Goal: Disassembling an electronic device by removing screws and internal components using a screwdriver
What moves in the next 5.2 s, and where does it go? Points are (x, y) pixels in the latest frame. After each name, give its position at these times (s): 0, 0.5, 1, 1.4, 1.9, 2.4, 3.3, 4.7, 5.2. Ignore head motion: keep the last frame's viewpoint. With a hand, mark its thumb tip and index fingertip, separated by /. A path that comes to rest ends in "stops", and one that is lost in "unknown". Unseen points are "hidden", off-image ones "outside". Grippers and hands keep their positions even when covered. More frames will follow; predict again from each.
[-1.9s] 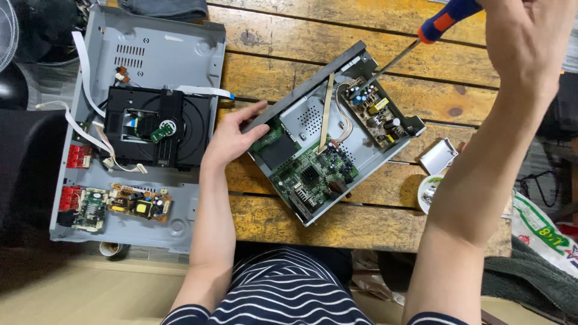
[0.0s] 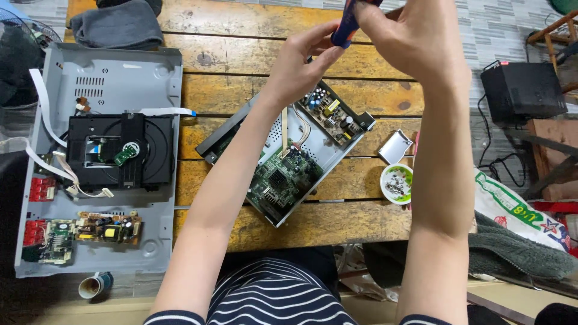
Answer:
long screwdriver with blue and orange handle: (344, 32) (345, 33) (348, 32) (353, 30) (350, 37) (353, 30) (390, 26) (473, 84) (468, 90)
left hand: (343, 52)/(349, 25) (352, 56)/(350, 26) (347, 54)/(348, 19) (354, 51)/(348, 30) (361, 55)/(355, 24) (354, 48)/(353, 18) (327, 54)/(333, 37) (401, 180)/(394, 177) (386, 184)/(399, 178)

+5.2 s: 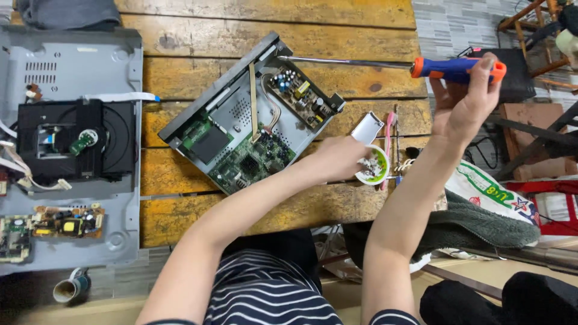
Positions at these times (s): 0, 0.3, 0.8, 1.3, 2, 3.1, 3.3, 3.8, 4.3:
long screwdriver with blue and orange handle: (430, 68) (417, 63) (369, 55) (365, 46) (358, 45) (349, 63) (356, 68) (357, 75) (362, 75)
small open metal device chassis with circuit boards: (254, 117) (254, 117) (259, 123) (261, 125) (259, 109) (253, 102) (255, 105) (253, 99) (252, 99)
left hand: (358, 167)/(371, 161) (239, 119)/(232, 101) (200, 125)/(188, 114) (197, 124)/(193, 118) (196, 89)/(189, 85) (182, 96)/(154, 81) (182, 100)/(158, 88) (182, 92)/(155, 74) (182, 94)/(156, 78)
right hand: (487, 62)/(481, 62) (475, 68)/(463, 52) (423, 53)/(413, 45) (413, 42)/(409, 31) (409, 36)/(405, 26) (403, 39)/(407, 26) (411, 44)/(419, 31) (412, 49)/(420, 29) (421, 53)/(436, 32)

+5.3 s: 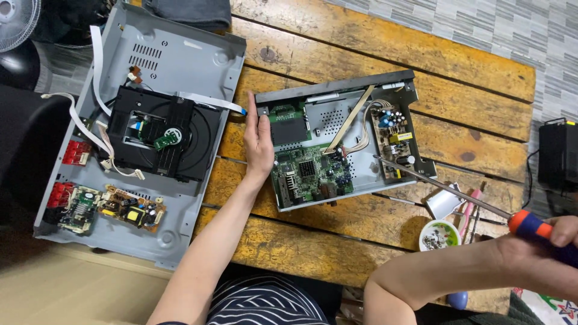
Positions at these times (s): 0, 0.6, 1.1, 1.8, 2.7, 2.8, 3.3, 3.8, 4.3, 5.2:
long screwdriver with blue and orange handle: (524, 223) (513, 219) (505, 217) (470, 184) (538, 224) (536, 224) (527, 221) (529, 228) (525, 234) (524, 237)
small open metal device chassis with circuit boards: (340, 142) (339, 142) (340, 142) (340, 142) (339, 143) (340, 142) (339, 143) (342, 145) (349, 149) (346, 150)
left hand: (263, 117)/(249, 94) (245, 113)/(248, 92) (250, 113)/(249, 92) (253, 113)/(251, 92) (276, 118)/(247, 96) (272, 111)/(251, 94) (276, 109)/(255, 97) (269, 107)/(259, 96) (273, 120)/(265, 106) (271, 118)/(263, 105)
right hand: outside outside/(575, 249) outside (507, 168)/(542, 164) outside/(551, 222) outside/(551, 221) (568, 237)/(541, 232) (574, 249)/(549, 235) (567, 250)/(545, 241) (568, 258)/(538, 239)

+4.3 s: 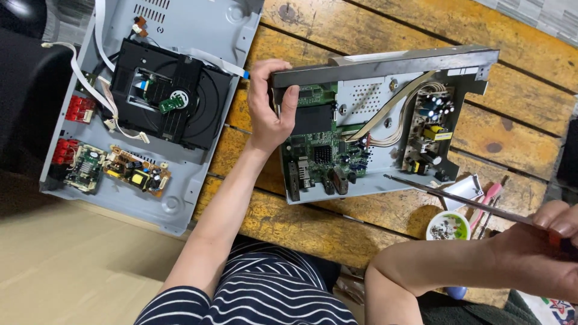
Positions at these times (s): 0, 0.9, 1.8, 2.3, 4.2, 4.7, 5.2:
long screwdriver with blue and orange handle: (555, 236) (553, 239) (565, 249) (576, 256) hidden outside outside
small open metal device chassis with circuit boards: (373, 126) (370, 127) (359, 121) (358, 121) (368, 118) (364, 114) (370, 110)
left hand: (293, 86)/(285, 68) (290, 84)/(283, 67) (286, 74)/(274, 63) (288, 79)/(255, 46) (292, 184)/(286, 165) (286, 177)/(281, 156) (294, 177)/(290, 150)
right hand: outside/(576, 245) outside/(568, 242) outside outside unknown

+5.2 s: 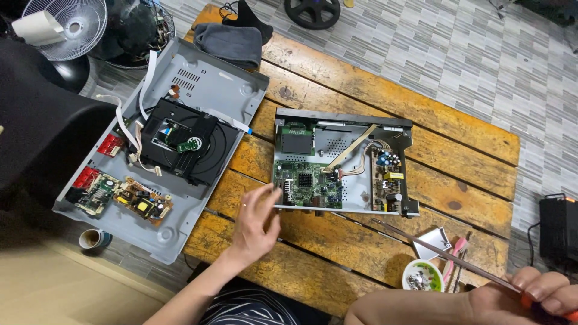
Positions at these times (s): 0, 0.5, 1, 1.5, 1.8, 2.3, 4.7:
small open metal device chassis with circuit boards: (343, 163) (343, 163) (343, 163) (343, 162) (343, 163) (341, 165) (370, 166)
left hand: (281, 214)/(279, 189) (276, 208)/(302, 200) (286, 207)/(303, 201) (280, 127)/(265, 118) (285, 112)/(272, 105) (295, 116)/(284, 110) (318, 119)/(311, 108)
right hand: (576, 321)/(550, 310) outside/(548, 312) outside/(550, 312) outside/(548, 318) outside/(555, 321) outside/(546, 314) unknown

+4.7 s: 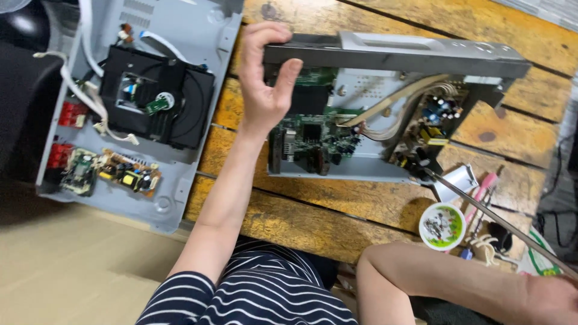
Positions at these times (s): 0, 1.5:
small open metal device chassis with circuit boards: (375, 113) (363, 106)
left hand: (295, 59)/(285, 41) (284, 44)/(276, 32)

